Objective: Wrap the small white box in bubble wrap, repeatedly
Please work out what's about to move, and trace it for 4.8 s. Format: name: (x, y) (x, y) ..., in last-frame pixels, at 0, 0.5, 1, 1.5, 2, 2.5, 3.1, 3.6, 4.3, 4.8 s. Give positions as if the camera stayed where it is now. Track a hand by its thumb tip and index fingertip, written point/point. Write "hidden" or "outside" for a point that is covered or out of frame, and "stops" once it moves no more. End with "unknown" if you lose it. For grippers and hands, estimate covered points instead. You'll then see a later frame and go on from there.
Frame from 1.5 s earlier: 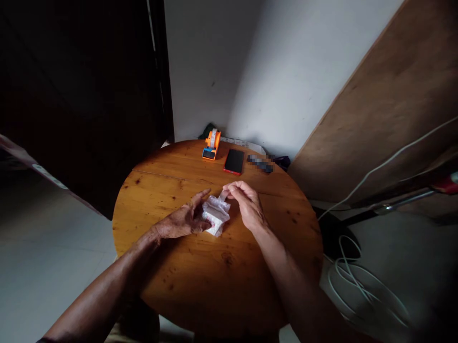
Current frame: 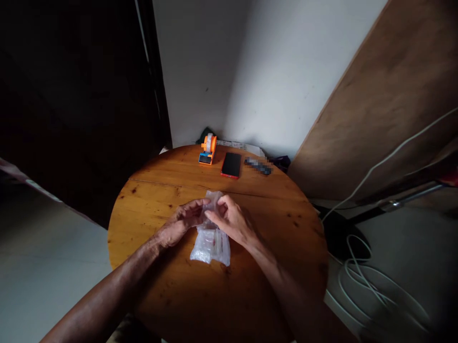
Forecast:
bubble wrap sheet: (211, 233) (216, 210) (216, 210) (215, 210) (214, 209) (209, 219) (209, 223) (210, 232) (206, 221) (207, 225)
small white box with red logo: hidden (212, 225) (210, 225) (207, 224) (208, 221) (208, 221) (208, 221) (208, 221) (255, 208) (261, 204)
left hand: (207, 219)/(212, 202) (199, 203)/(197, 187) (200, 208)/(199, 211) (191, 204)/(191, 209) (186, 206)/(191, 199) (189, 203)/(189, 215) (191, 223)/(193, 217) (203, 249)/(206, 200) (205, 253)/(211, 212) (199, 249)/(203, 208)
right hand: (211, 210)/(218, 209) (233, 193)/(234, 197) (232, 194)/(233, 193) (235, 193)/(235, 192) (239, 193)/(237, 188) (224, 248)/(210, 250) (226, 218)/(224, 219) (212, 227)/(207, 207) (235, 202)/(229, 194) (225, 243)/(217, 221)

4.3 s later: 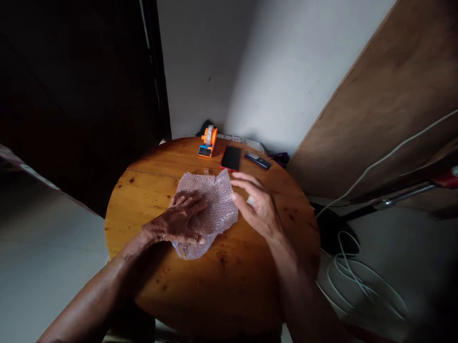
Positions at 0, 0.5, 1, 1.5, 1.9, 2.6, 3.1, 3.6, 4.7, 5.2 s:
small white box with red logo: (253, 200) (258, 196) (258, 196) (256, 196) (231, 189) (206, 205) stops
left hand: (202, 243)/(209, 203) (196, 238)/(201, 199) (194, 216)/(202, 196) (211, 253)/(221, 220) (208, 243)/(220, 217) (186, 208)/(192, 205) (187, 209)/(193, 205) (187, 208)/(192, 205) (193, 203)/(195, 202) (194, 209)/(197, 206)
right hand: (233, 193)/(228, 185) (222, 233)/(214, 212) (221, 228)/(217, 207) (247, 199)/(246, 183) (231, 195)/(233, 178) (212, 214)/(206, 195) (211, 214)/(203, 196) (213, 214)/(207, 191) (214, 225)/(215, 230) (217, 232)/(217, 241)

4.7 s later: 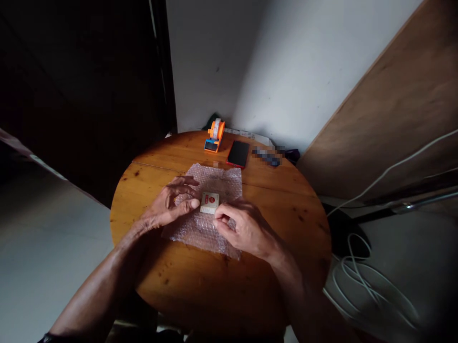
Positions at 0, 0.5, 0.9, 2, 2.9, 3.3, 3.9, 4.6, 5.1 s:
bubble wrap sheet: (207, 210) (207, 210) (208, 210) (211, 190) (211, 196) (211, 197) (205, 193) (203, 195) (201, 195)
left hand: (198, 200)/(200, 199) (199, 206)/(202, 203) (199, 206)/(203, 202) (207, 205)/(207, 197) (212, 205)/(204, 204) (213, 205)/(204, 199) (211, 201)/(207, 196) (185, 197)/(186, 192) unknown
right hand: (219, 223)/(220, 228) (222, 230)/(222, 240) (219, 247)/(224, 254) (221, 203)/(222, 202) (220, 201)/(223, 205) (221, 199)/(224, 203) (209, 210)/(208, 209) (214, 213)/(202, 208) (212, 213)/(202, 208)

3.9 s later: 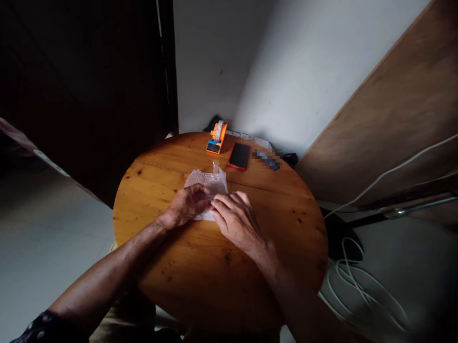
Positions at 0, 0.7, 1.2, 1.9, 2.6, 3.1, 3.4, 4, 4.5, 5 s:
bubble wrap sheet: (208, 193) (205, 195) (205, 196) (223, 191) (225, 201) (224, 202) (223, 202) (218, 195) stops
left hand: (214, 201)/(210, 196) (188, 197)/(189, 191) unknown
right hand: (212, 210)/(211, 209) (216, 213)/(205, 207) (214, 213)/(204, 208) (213, 215)/(211, 196) (240, 202)/(247, 188) (235, 204)/(234, 188) (235, 202)/(232, 187) (225, 200)/(223, 185) (220, 214)/(215, 185) (221, 217)/(215, 185)

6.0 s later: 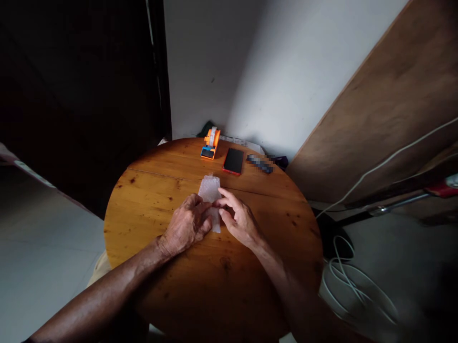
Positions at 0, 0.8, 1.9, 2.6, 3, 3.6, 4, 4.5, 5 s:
bubble wrap sheet: (210, 201) (210, 200) (210, 200) (211, 199) (214, 203) (211, 224) (210, 217) stops
left hand: (210, 216)/(213, 206) (210, 217)/(213, 209) (210, 216)/(214, 209) (209, 217)/(213, 209) (209, 216)/(210, 205) (205, 220)/(206, 218) (210, 223)/(209, 212) (211, 213)/(209, 201) (211, 215)/(211, 204)
right hand: (223, 210)/(216, 189) (213, 194)/(215, 187) (213, 190)/(216, 192) (213, 189)/(216, 188) (217, 200)/(216, 198) (217, 232)/(208, 222) (214, 221)/(214, 214) (209, 217)/(206, 205) (206, 221)/(205, 207)

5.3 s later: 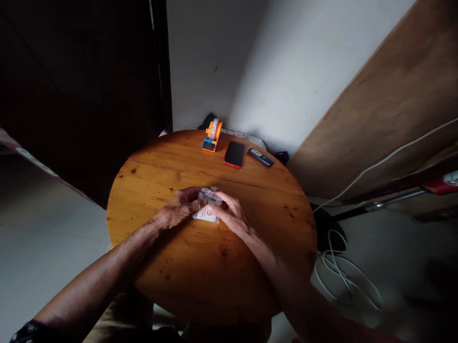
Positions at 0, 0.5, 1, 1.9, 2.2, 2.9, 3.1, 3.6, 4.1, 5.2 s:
small white box with red logo: (207, 212) (207, 212) (208, 211) (208, 209) (209, 208) (208, 207) (207, 206) (207, 205) (206, 206) (209, 202)
left hand: (211, 201)/(212, 193) (211, 201)/(210, 192) (211, 200)/(208, 190) (210, 196)/(207, 186) (211, 196)/(207, 187) (209, 196)/(204, 183) (209, 196)/(205, 184) stops
right hand: (208, 205)/(205, 197) (215, 196)/(210, 200) (211, 193)/(208, 195) (214, 194)/(206, 197) (215, 194)/(208, 199) (214, 192)/(207, 194) (214, 193)/(206, 195) (215, 195)/(207, 197) (214, 202)/(207, 201) (216, 207)/(211, 187)

